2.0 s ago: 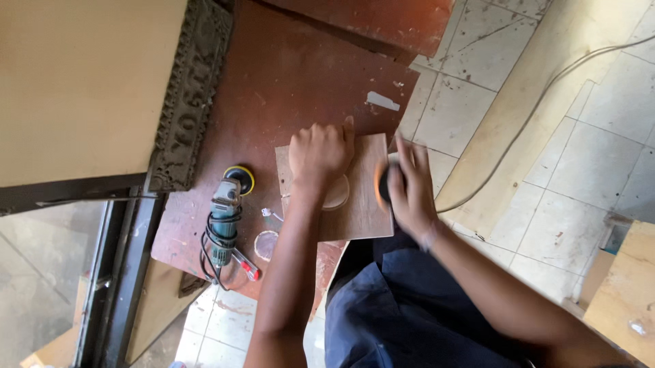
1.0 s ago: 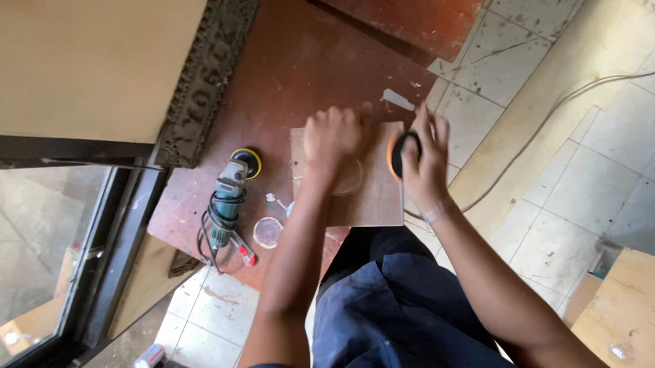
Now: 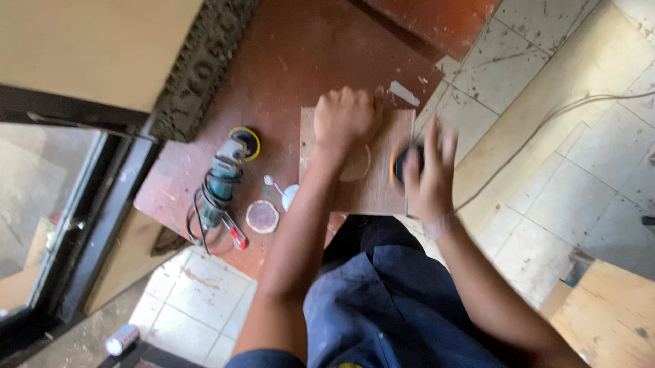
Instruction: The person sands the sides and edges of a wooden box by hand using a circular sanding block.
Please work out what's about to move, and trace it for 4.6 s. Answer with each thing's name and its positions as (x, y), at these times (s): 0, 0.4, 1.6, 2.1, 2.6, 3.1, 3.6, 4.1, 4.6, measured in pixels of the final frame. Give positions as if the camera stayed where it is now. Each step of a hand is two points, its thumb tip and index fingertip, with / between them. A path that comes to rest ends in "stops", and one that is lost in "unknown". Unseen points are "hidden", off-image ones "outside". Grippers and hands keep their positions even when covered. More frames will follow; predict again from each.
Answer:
orange and black round sanding block: (404, 167) (405, 157) (405, 145) (405, 121) (402, 102) (404, 101) (398, 134) (399, 170) (397, 196)
left hand: (379, 94)/(362, 112) (378, 100)/(359, 112) (370, 111)/(362, 120) (371, 116)/(360, 123) (365, 114)/(358, 119) (373, 97)/(351, 114) (370, 107)/(354, 119) (360, 115)/(356, 114) (376, 106)/(357, 120)
right hand: (415, 150)/(437, 118) (415, 145)/(433, 110) (415, 135)/(424, 101) (417, 112)/(428, 75) (413, 94)/(426, 58) (410, 95)/(433, 55) (406, 119)/(429, 79) (407, 150)/(421, 112) (400, 177)/(416, 140)

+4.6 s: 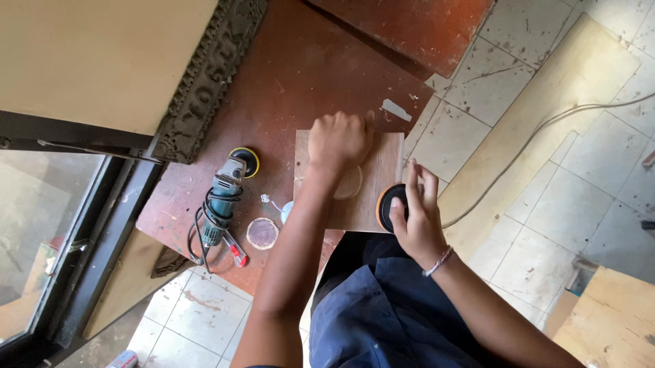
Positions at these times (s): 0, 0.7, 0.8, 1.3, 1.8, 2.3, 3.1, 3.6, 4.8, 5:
orange and black round sanding block: (392, 208) (401, 123) (398, 189) (390, 217) (388, 209) (398, 158) (406, 199) (405, 181) (402, 122) (400, 163)
left hand: (368, 122)/(350, 136) (358, 123)/(347, 129) (361, 121)/(347, 131) (366, 114)/(348, 131) (369, 120)/(352, 132) (367, 120)/(354, 124) (370, 113)/(351, 132) (363, 126)/(355, 130) (359, 133)/(350, 137) (364, 122)/(349, 135)
right hand: (394, 189)/(407, 152) (412, 119)/(423, 89) (412, 166)/(418, 135) (393, 198)/(403, 162) (387, 199)/(400, 161) (403, 153)/(412, 121) (416, 180)/(415, 150) (412, 165)/(416, 133) (410, 119)/(422, 83) (408, 139)/(418, 103)

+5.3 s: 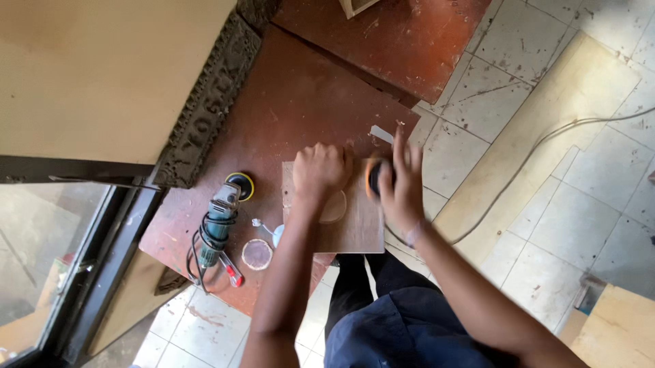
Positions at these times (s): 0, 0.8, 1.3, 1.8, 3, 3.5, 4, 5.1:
orange and black round sanding block: (378, 179) (375, 215) (377, 219) (388, 159) (380, 150) (418, 282) (408, 309) (486, 276)
left hand: (341, 157)/(332, 162) (336, 157)/(333, 157) (342, 158)/(336, 161) (350, 149)/(335, 162) (349, 149)/(337, 155) (354, 138)/(331, 153) (412, 265)/(399, 216) (417, 169)/(385, 138)
right hand: (387, 162)/(397, 128) (378, 195)/(386, 159) (379, 204)/(386, 166) (395, 150)/(383, 137) (389, 142)/(396, 114) (423, 268)/(429, 238) (397, 293)/(392, 291) (483, 259)/(464, 262)

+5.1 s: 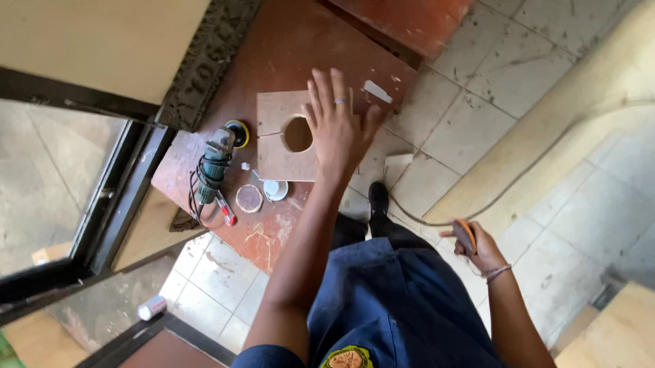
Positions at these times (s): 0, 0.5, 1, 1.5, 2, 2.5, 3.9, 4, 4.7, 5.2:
wooden box with round hole: (303, 136) (305, 133) (309, 133) (303, 129) (316, 138) (306, 130) (283, 107) (279, 104) (310, 92) (282, 94)
orange and black round sanding block: (465, 237) (453, 214) (434, 197) (438, 200) (427, 123) (383, 101) (358, 103) (351, 99) (495, 76) (454, 122)
left hand: (379, 107)/(343, 70) (347, 108)/(332, 81) (357, 80)/(335, 86) (348, 159)/(357, 135) (348, 203)/(340, 190) (346, 186)/(322, 184) (303, 162)/(264, 158) (302, 158)/(260, 153) (279, 208)/(225, 177) (235, 228)/(226, 202)
right hand: (465, 220)/(445, 221) (457, 200)/(439, 200) (438, 181)/(418, 184) (443, 184)/(424, 179) (430, 100)/(400, 113) (365, 92)/(350, 94) (344, 94)/(318, 69) (338, 91)/(311, 66) (518, 33)/outside (460, 81)/(453, 34)

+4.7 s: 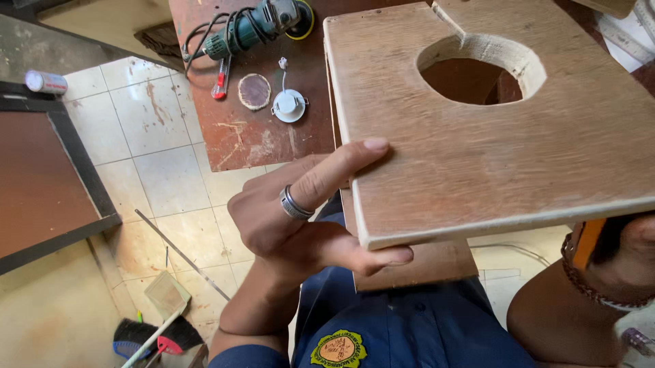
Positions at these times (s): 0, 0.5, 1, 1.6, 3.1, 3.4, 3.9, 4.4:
wooden box with round hole: (491, 118) (503, 118) (489, 136) (457, 143) (439, 153) (427, 153) (412, 99) (392, 96)
orange and black round sanding block: (596, 240) (564, 267) (539, 260) (493, 265) (485, 280) (509, 230) (413, 260) (464, 219)
left hand: (409, 245)/(365, 141) (349, 227)/(343, 171) (387, 259)/(372, 220) (377, 247)/(354, 207) (332, 181)/(347, 141) (330, 182)/(347, 143) (353, 180)/(336, 133) (328, 176)/(309, 132)
right hand: outside (629, 260)/(652, 206) (571, 249)/(586, 209) (512, 253)/(524, 230) (449, 281)/(488, 244) (461, 250)/(513, 181) (396, 257)/(410, 226) (442, 212)/(435, 186)

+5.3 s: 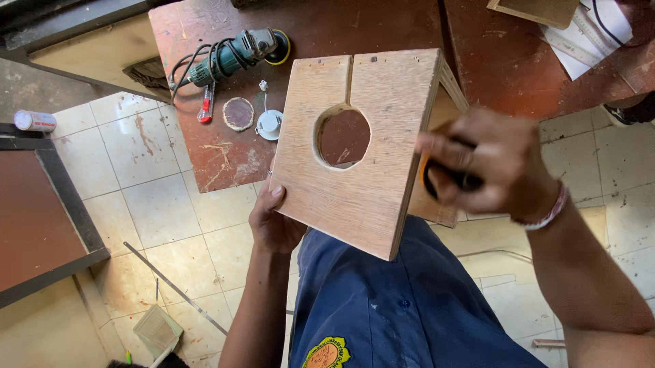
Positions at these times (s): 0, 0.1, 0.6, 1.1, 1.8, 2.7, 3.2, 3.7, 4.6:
wooden box with round hole: (360, 148) (359, 150) (349, 136) (342, 104) (360, 94) stops
orange and black round sanding block: (448, 176) (457, 148) (383, 265) (404, 180) (421, 171) (400, 141) (397, 152) (395, 153) (392, 135)
left hand: (281, 188)/(292, 148) (281, 190)/(294, 150) (281, 180)/(286, 147) (313, 152)/(295, 121) (345, 82)/(302, 31) (345, 30)/(339, 36) (346, 34)/(336, 43) (345, 36)/(334, 42) (345, 28)/(336, 35)
right hand: (434, 173)/(417, 152) (436, 142)/(427, 104) (385, 271)/(373, 262) (408, 153)/(392, 162) (423, 154)/(417, 144) (414, 116)/(417, 95) (411, 122)/(420, 97) (408, 124)/(416, 98) (410, 107)/(419, 83)

